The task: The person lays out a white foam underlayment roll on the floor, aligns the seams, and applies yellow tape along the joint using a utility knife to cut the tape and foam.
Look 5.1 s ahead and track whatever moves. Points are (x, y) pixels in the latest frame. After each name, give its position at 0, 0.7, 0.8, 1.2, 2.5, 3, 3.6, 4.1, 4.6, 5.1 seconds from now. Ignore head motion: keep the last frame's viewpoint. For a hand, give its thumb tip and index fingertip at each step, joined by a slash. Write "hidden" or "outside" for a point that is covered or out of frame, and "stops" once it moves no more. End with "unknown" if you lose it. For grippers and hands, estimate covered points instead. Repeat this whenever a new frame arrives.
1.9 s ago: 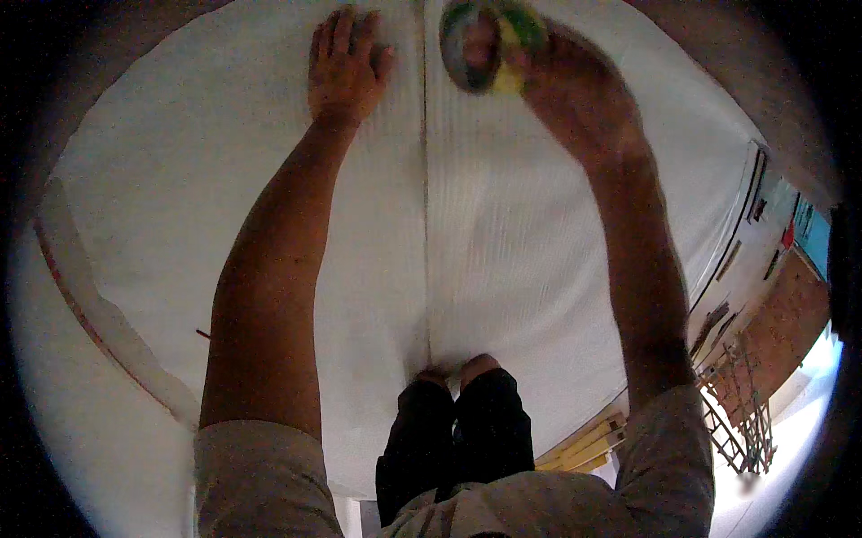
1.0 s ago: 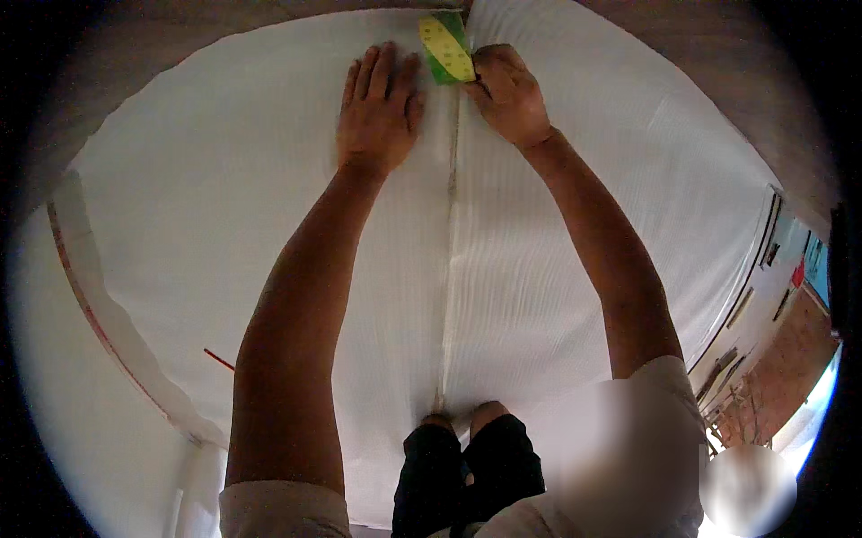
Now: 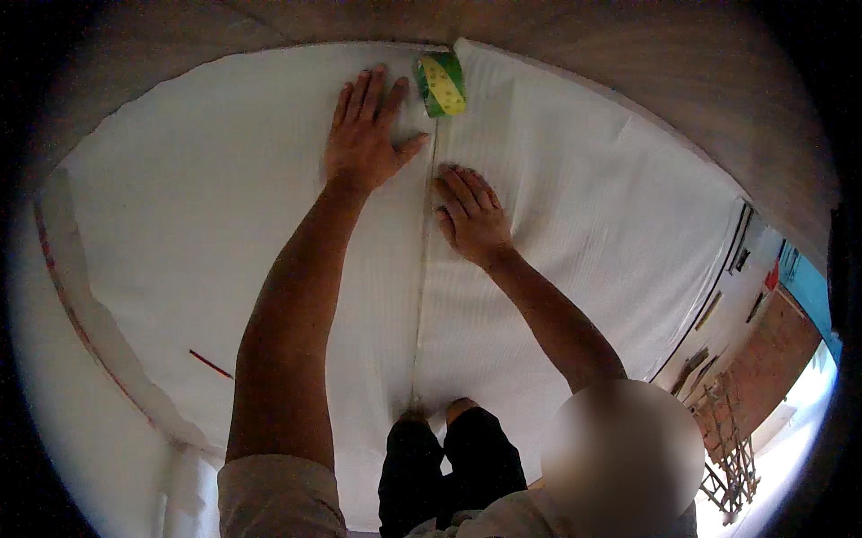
left hand: (422, 135)/(403, 78) (406, 366)/(390, 343) (408, 444)/(392, 429) (422, 483)/(397, 484) (499, 537)/(486, 529) outside outside outside outside outside
right hand: (441, 212)/(438, 182) (439, 210)/(435, 187) (444, 192)/(444, 165) (442, 383)/(438, 368) (489, 489)/(486, 481) (545, 507)/(548, 503) (532, 529)/(534, 524) outside outside outside

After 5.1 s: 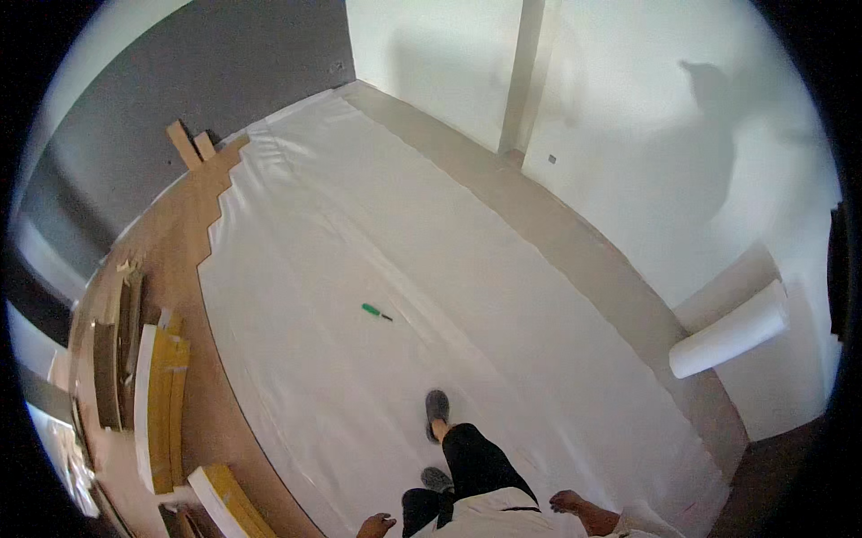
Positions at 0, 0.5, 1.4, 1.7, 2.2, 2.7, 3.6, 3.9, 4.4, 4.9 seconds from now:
green utility knife: (376, 312) (376, 312) (385, 336) (352, 358) (443, 385) (637, 288) outside outside hidden outside
left hand: (392, 520)/(386, 516) (354, 434)/(352, 433) (318, 378)/(311, 362) (300, 376)/(294, 370) (393, 282)/(404, 282) (698, 279)/(703, 274) (668, 444)/(663, 447) (670, 485)/(665, 485) (674, 528)/(668, 526) outside
right hand: (546, 499)/(544, 501) (444, 354)/(440, 359) (383, 330)/(388, 332) (350, 363)/(356, 364) (415, 392)/(437, 385) (624, 287)/(645, 287) outside outside unknown

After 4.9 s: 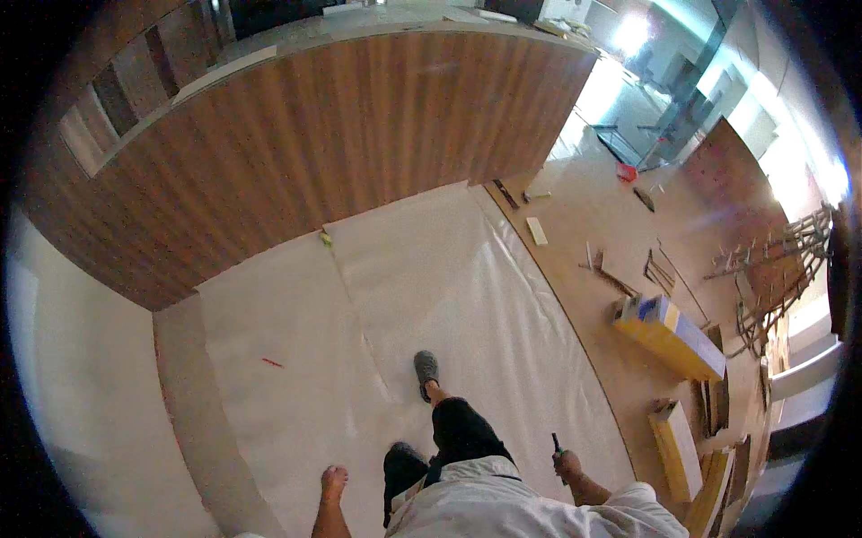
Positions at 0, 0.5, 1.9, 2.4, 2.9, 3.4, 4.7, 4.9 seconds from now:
green and yellow tape roll: (326, 238) (326, 238) (332, 230) (301, 221) (303, 229) (290, 235) (298, 294) (265, 337)
green utility knife: (559, 453) (503, 282) hidden (328, 259) (327, 245) (332, 244) (285, 278) (252, 317)
left hand: (355, 464)/(357, 464) (367, 371)/(369, 375) (338, 229)/(335, 234) (304, 225)/(306, 225) (306, 236)/(307, 233) (293, 244)/(293, 239) (303, 300)/(294, 304) (284, 366)/(278, 374)
right hand: (564, 455)/(567, 462) (495, 292)/(506, 290) (354, 252)/(344, 249) (334, 254)/(324, 250) (333, 244)/(329, 240) (340, 242)/(339, 240) (284, 289)/(289, 290) (254, 321)/(258, 323)

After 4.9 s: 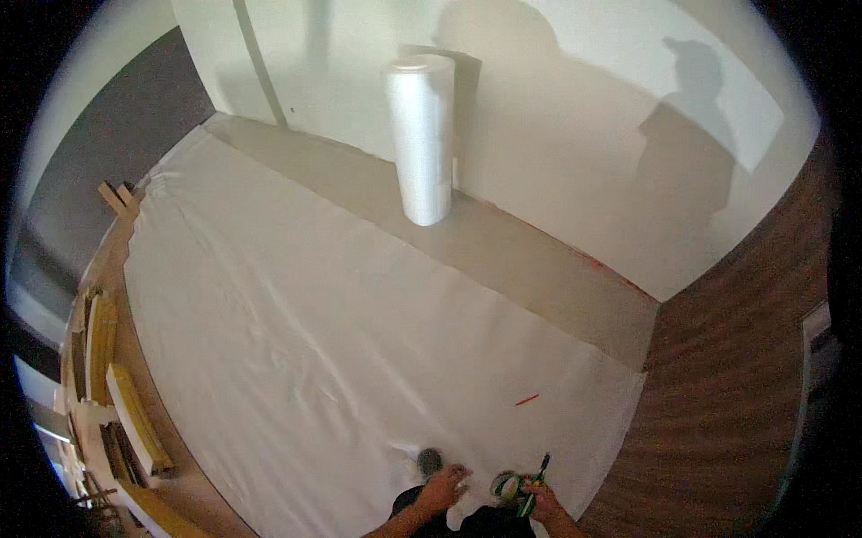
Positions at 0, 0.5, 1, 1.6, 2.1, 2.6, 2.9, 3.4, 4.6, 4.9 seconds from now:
green and yellow tape roll: (508, 488) (527, 388) (490, 220) (502, 139) (488, 162) (472, 191) (480, 196) (474, 235) hidden hidden
green utility knife: (535, 487) (545, 392) (503, 213) (512, 130) (479, 171) (479, 195) (488, 202) (482, 237) (605, 246) (620, 287)
white foam underlayment roll: (423, 140) (423, 140) (423, 140) (420, 110) (428, 156) (395, 222) (382, 205) (387, 267) (497, 278) (514, 336)
left hand: (470, 488)/(472, 475) (389, 375)/(388, 372) (357, 280)/(355, 280) (449, 126)/(452, 107) (444, 196)/(436, 179) (431, 243)/(424, 239) (418, 244)/(410, 238) (434, 297)/(425, 293) (564, 314)/(556, 311) (589, 358)/(579, 362)
right hand: (529, 487)/(526, 486) (540, 374)/(535, 371) (494, 206)/(492, 210) (500, 125)/(503, 135) (465, 160)/(475, 166) (464, 194)/(468, 194) (469, 206)/(476, 204) (474, 246)/(471, 239) (597, 256)/(590, 243) (613, 294)/(606, 284)

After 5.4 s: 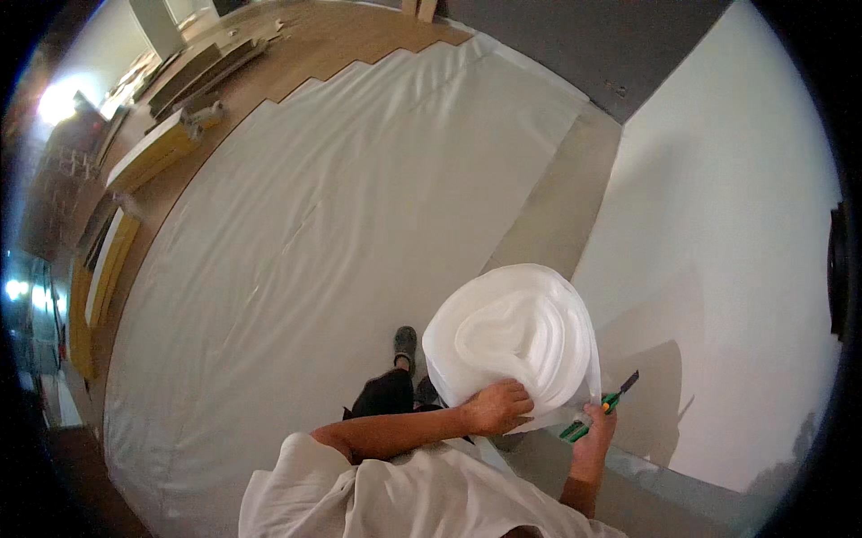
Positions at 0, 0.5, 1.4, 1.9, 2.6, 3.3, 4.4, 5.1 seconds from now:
green and yellow tape roll: hidden hidden hidden hidden (488, 352) (530, 326) hidden (216, 498)
green utility knife: (603, 406) (603, 422) (595, 417) (545, 472) (491, 370) (526, 339) outside (216, 498)
white foam underlayment roll: (512, 344) (529, 329) (501, 341) (478, 349) (474, 346) (535, 330) (426, 478) (426, 478)
left hand: (527, 421)/(523, 412) (517, 413)/(516, 405) (505, 419)/(502, 408) (443, 429)/(451, 418) (444, 328)/(431, 278) (462, 285)/(461, 268) (329, 449)/(333, 441) (271, 338)/(279, 332)
right hand: (593, 402)/(599, 391) (594, 418)/(601, 411) (583, 417)/(590, 407) (531, 466)/(544, 456) (469, 368)/(474, 362) (505, 334)/(515, 328) (410, 536)/(408, 535) (215, 492)/(215, 491)

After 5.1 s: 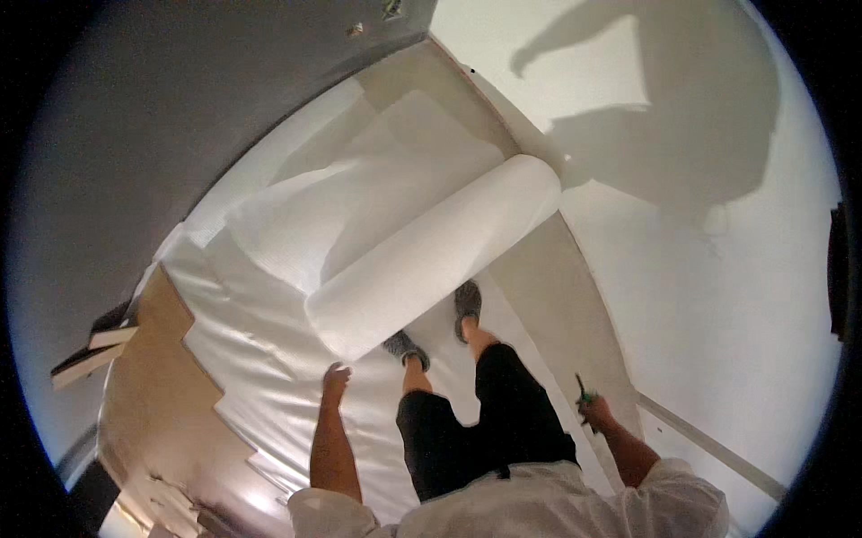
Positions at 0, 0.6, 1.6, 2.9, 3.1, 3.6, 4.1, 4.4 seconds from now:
green and yellow tape roll: (586, 402) (552, 428) (507, 339) (407, 250) (384, 206) hidden hidden hidden
green utility knife: (586, 402) (555, 427) (509, 339) (412, 248) (388, 207) (281, 190) (152, 245) (168, 247)
white foam underlayment roll: (434, 256) (423, 268) (297, 150) (291, 133) stops
left hand: (346, 370)/(343, 364) (311, 315)/(314, 317) (170, 196)/(186, 203) (220, 321)/(231, 326) (168, 342)/(178, 347) (120, 366)/(131, 369) (61, 222)/(65, 221) (70, 210)/(76, 210)
right hand: (578, 405)/(576, 405) (545, 431)/(547, 431) (494, 350)/(499, 353) (392, 255)/(402, 258) (371, 206)/(373, 215) (264, 193)/(271, 200) (144, 249)/(152, 253) (162, 241)/(165, 250)

